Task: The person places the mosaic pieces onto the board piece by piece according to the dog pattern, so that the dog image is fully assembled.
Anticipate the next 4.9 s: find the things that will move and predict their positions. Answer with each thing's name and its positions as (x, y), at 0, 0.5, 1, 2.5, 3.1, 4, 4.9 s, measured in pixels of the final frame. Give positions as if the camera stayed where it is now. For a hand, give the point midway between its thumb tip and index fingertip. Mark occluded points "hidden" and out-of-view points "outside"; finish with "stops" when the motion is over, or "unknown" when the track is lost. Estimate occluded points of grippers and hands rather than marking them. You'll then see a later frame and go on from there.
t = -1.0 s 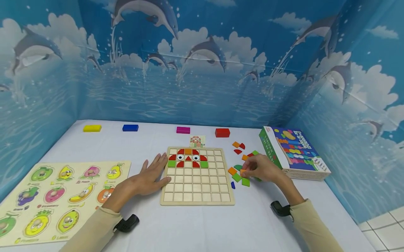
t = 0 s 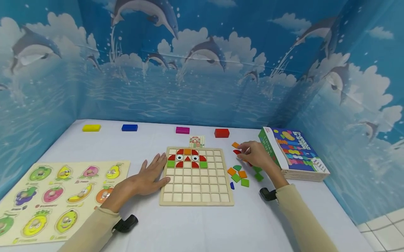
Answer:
red quarter-circle tile: (237, 152) (237, 154) (242, 159) (171, 172) stops
right hand: (244, 153) (243, 155) (246, 160) (177, 170) (179, 172) (224, 158) (246, 145)

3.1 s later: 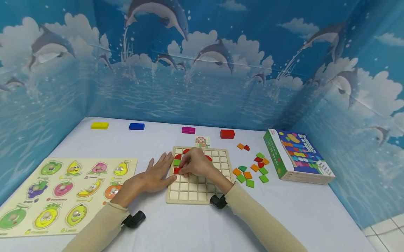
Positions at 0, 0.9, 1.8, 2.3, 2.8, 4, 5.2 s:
red quarter-circle tile: (247, 148) hidden (247, 146) (240, 149) (196, 166) (182, 171) (185, 169)
right hand: (186, 171) (230, 158) (251, 146) (245, 147) (204, 163) (190, 173) (195, 167)

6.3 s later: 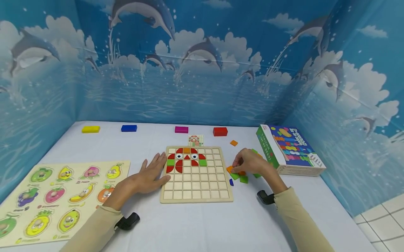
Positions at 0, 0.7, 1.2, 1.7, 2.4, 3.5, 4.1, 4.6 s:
orange square tile: (230, 169) (230, 169) (226, 163) (199, 168) (186, 170) stops
right hand: (239, 170) (237, 172) (232, 162) (205, 165) (194, 168) (241, 156) (249, 159) (256, 155)

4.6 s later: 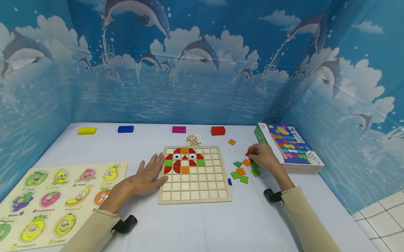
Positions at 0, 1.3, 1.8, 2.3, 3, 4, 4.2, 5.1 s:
red quarter-circle tile: (249, 154) (217, 162) (195, 170) (195, 170) (194, 169) (191, 169) stops
right hand: (254, 154) (224, 161) (202, 168) (201, 168) (201, 170) (198, 170) stops

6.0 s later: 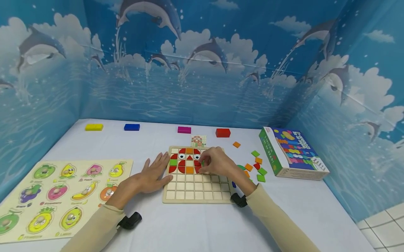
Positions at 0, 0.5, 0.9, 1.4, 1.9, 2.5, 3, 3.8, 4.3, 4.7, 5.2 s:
red quarter-circle tile: (257, 166) (257, 166) (257, 166) (257, 166) (257, 166) (257, 166) (256, 165) (247, 163) (246, 162) (223, 166) (213, 169)
right hand: (204, 169) (206, 170) (205, 168) (214, 163) (258, 163) (260, 164) (260, 165) (253, 163) (252, 158) (231, 162) (219, 165)

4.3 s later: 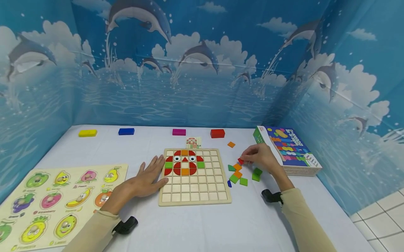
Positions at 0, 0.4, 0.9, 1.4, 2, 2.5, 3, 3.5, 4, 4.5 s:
red quarter-circle tile: (241, 161) (218, 166) (207, 169) (201, 171) stops
right hand: (247, 157) (226, 162) (213, 166) (208, 170) (209, 172) (208, 173) (208, 173) (212, 168) (240, 159) (241, 174)

